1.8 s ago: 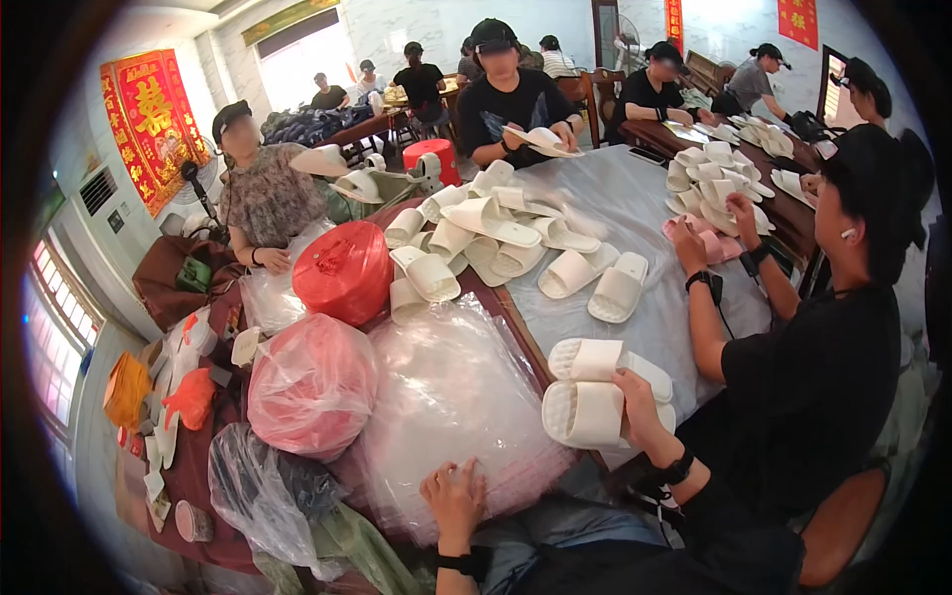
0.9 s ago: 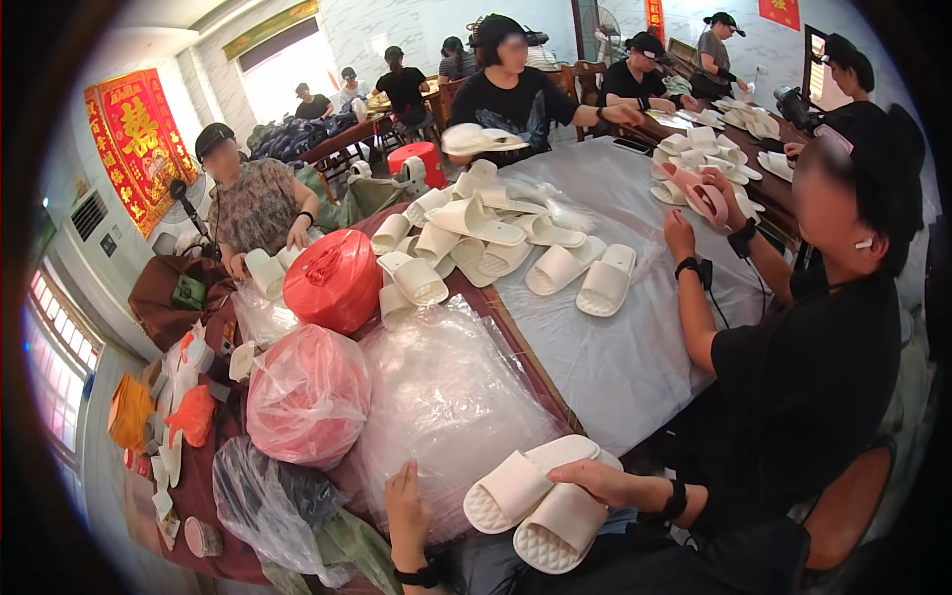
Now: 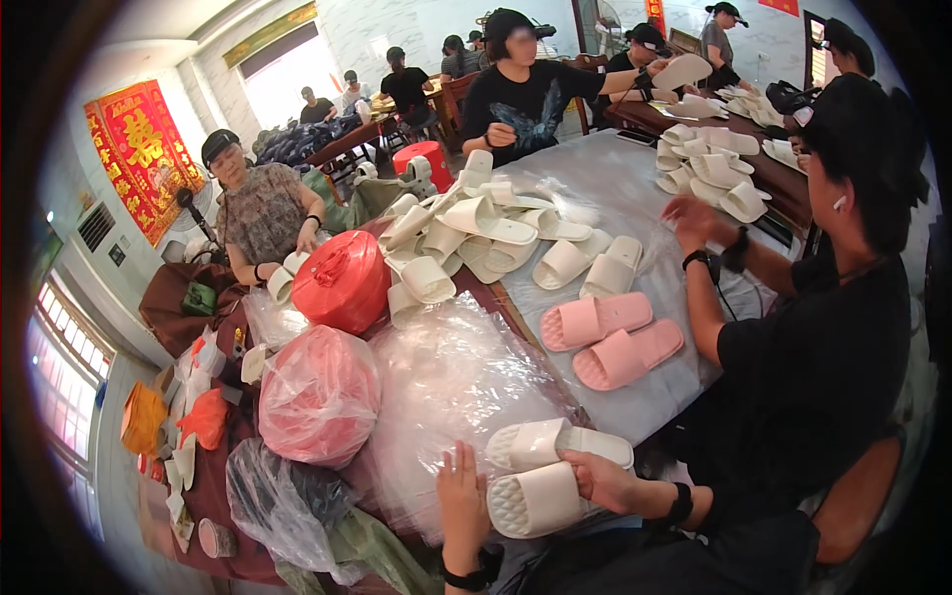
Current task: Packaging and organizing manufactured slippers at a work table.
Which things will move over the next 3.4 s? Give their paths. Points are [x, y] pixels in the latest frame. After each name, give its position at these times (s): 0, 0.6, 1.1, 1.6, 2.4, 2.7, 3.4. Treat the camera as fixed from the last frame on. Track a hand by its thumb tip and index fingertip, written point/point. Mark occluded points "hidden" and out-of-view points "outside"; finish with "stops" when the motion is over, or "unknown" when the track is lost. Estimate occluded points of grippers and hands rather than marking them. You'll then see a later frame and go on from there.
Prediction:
pair of white slippers: [550, 473] [546, 437] [525, 421] [507, 415] [505, 402] [505, 394] [505, 394]
clear plastic bag: [461, 402] [467, 402] [467, 399] [472, 401] [487, 395] stops
left hand: [482, 478]/[466, 449] [521, 476]/[513, 443] [498, 474]/[452, 446] [488, 475]/[476, 449] [489, 474]/[485, 448] stops
right hand: [562, 457]/[540, 469] [549, 470]/[535, 432] [515, 432]/[524, 405] [500, 431]/[517, 398] [504, 462]/[493, 438] [497, 447]/[487, 422] [545, 444]/[543, 408]

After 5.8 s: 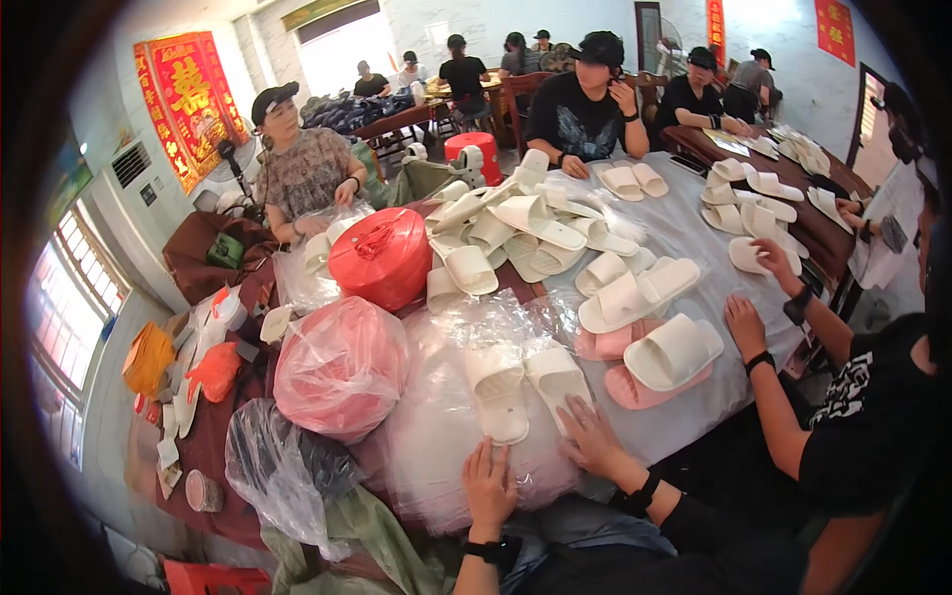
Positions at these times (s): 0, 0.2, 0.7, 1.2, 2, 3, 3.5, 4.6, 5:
left hand: [509, 472]/[506, 446] [512, 473]/[509, 446] [509, 475]/[506, 450] [507, 475]/[504, 451] [503, 474]/[501, 450] [520, 470]/[514, 441] [506, 479]/[484, 451] [506, 486]/[500, 467] [510, 490]/[503, 470]
right hand: [563, 447]/[559, 410] [569, 435]/[568, 403] [606, 464]/[580, 449] [619, 278]/[624, 241] [621, 315]/[617, 282] [527, 474]/[520, 446] [521, 463]/[512, 437] [516, 467]/[500, 440] [513, 466]/[500, 438]

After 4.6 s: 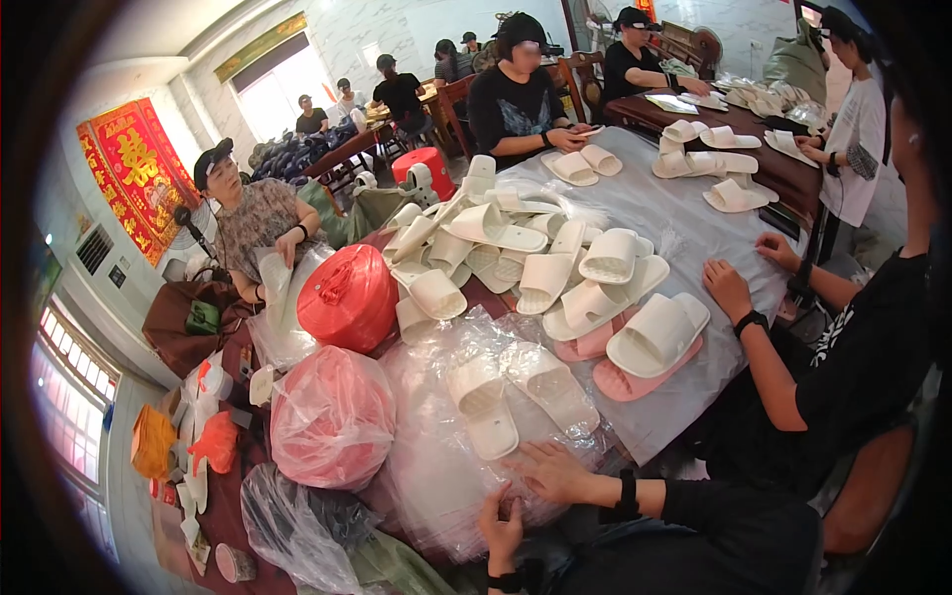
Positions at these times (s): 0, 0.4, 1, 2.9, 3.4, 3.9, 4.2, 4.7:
pair of white slippers: [515, 397] [515, 397] [515, 397] [552, 404] [560, 405] outside outside outside
clear plastic bag: [513, 405] [515, 403] [513, 404] [571, 408] [554, 401] outside outside outside
green woven sack: [379, 568] [379, 568] [379, 568] [379, 568] outside outside outside outside
left hand: [519, 500]/[508, 483] [524, 504]/[513, 486] [517, 497]/[512, 483] [497, 537]/[481, 516] outside outside outside outside
right hand: [525, 480]/[502, 458] [522, 480]/[502, 456] [535, 492]/[516, 466] [591, 416]/[585, 403] [706, 266]/[706, 262] outside/[423, 589] outside outside

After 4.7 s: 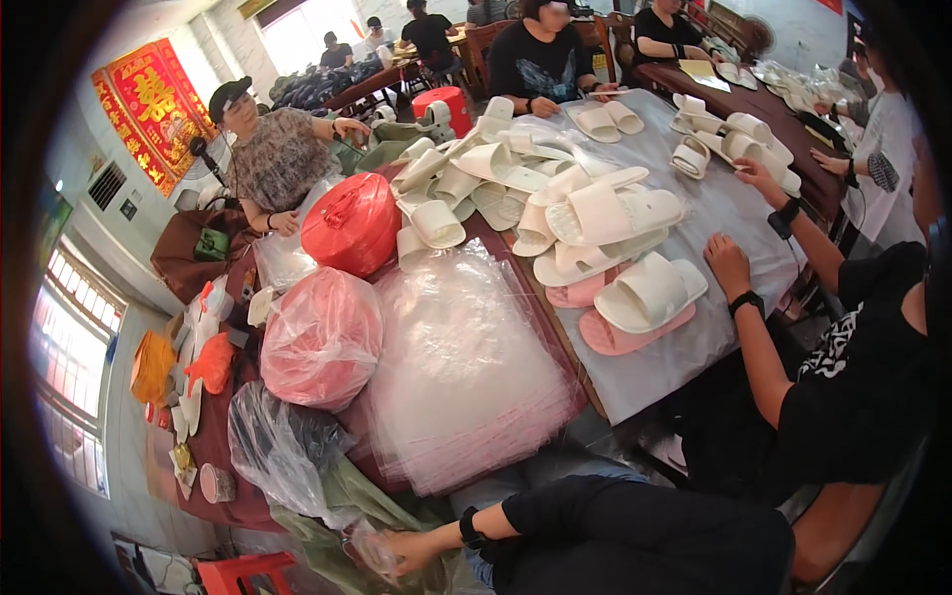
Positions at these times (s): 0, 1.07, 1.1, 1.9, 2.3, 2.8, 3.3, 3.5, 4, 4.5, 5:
pair of white slippers: [610, 208] [610, 208] [610, 208] [610, 208] [610, 208] [602, 230] [588, 234] [577, 228] [475, 301] [484, 416] [476, 421]
green woven sack: [357, 528] [352, 529] [351, 534] [390, 524] [341, 505] stops
left hand: [395, 588]/[386, 577] [380, 563]/[364, 557] [389, 563]/[376, 556] [323, 534]/[305, 534] [451, 451]/[429, 426] [481, 427]/[460, 406] [482, 429]/[462, 408] unknown
right hand: [384, 568]/[353, 531] [438, 567]/[435, 557] [437, 571]/[433, 560] [554, 343]/[561, 317] [608, 218]/[626, 194] [583, 212]/[601, 181] [576, 214]/[572, 203] [571, 208]/[566, 186] [476, 277]/[467, 211] [471, 425]/[475, 375] [448, 433]/[444, 417]

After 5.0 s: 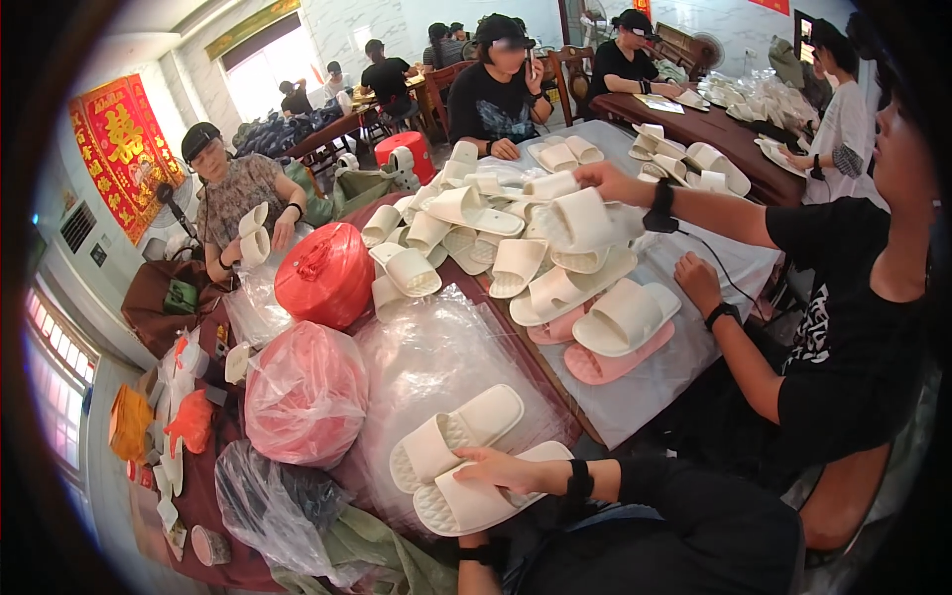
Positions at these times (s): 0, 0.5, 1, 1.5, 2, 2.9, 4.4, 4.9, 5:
pair of white slippers: [476, 461] [489, 471] [532, 487] [538, 497] [541, 505] [537, 492] [508, 450] [505, 441] [506, 441]
clear plastic bag: [443, 387] [443, 387] [443, 387] [443, 387] [462, 401] [463, 398] [425, 426] [416, 429] [416, 431]
left hand: [477, 467]/[462, 451] [448, 496]/[436, 479] [449, 493]/[432, 470] [450, 491]/[445, 473] [413, 469]/[418, 466] [423, 480]/[404, 464] [446, 486]/[446, 455] [471, 496]/[464, 463] [474, 498]/[468, 466]
right hand: [453, 476]/[444, 461] [501, 465]/[481, 468] [537, 483]/[523, 478] [549, 486]/[536, 492] [554, 493]/[542, 499] [542, 490]/[526, 490] [495, 473]/[489, 435] [503, 468]/[492, 432] [504, 464]/[495, 432]

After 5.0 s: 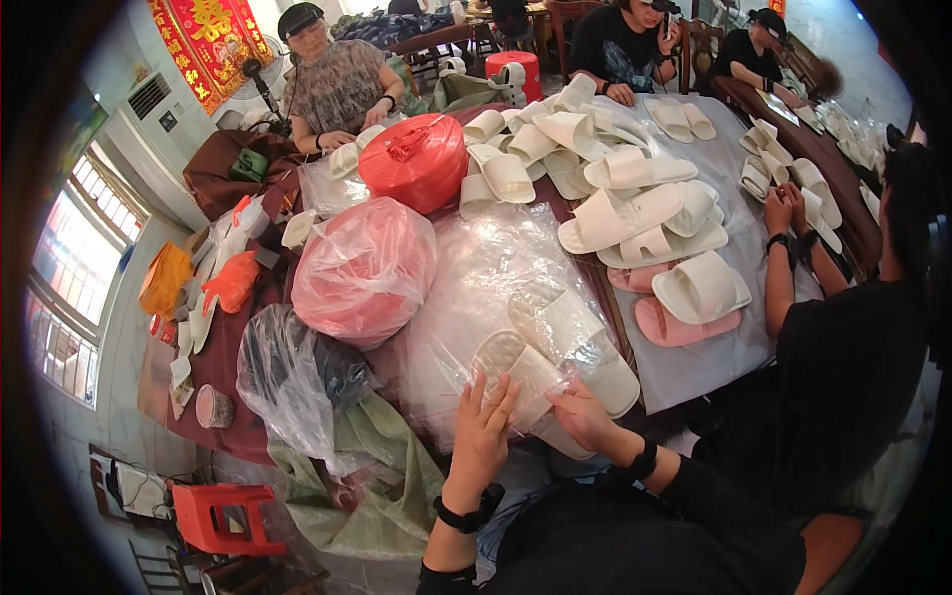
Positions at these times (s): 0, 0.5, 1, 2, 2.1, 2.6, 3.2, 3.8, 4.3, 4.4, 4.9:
pair of white slippers: [553, 370] [551, 360] [551, 345] [534, 353] [532, 354] [532, 354] [528, 334] [520, 335] [517, 330] stops
clear plastic bag: [503, 318] [520, 322] [540, 329] [523, 333] stops
left hand: [507, 418]/[516, 382] [570, 462]/[593, 428] [545, 454]/[534, 410] [490, 384]/[500, 376] [487, 385]/[496, 375] [482, 386]/[495, 373] [498, 396]/[494, 377] [494, 395]/[493, 373] [496, 395]/[493, 379] [500, 396]/[494, 378] [505, 396]/[496, 377]
right hand: [547, 393]/[547, 358] [563, 381]/[555, 358] [549, 357]/[552, 333] [521, 400]/[519, 377] [541, 421]/[536, 390] [548, 450]/[528, 410] [499, 407]/[495, 369] [559, 407]/[558, 376] [555, 410]/[547, 372] [552, 401]/[546, 365] [542, 416]/[540, 385]

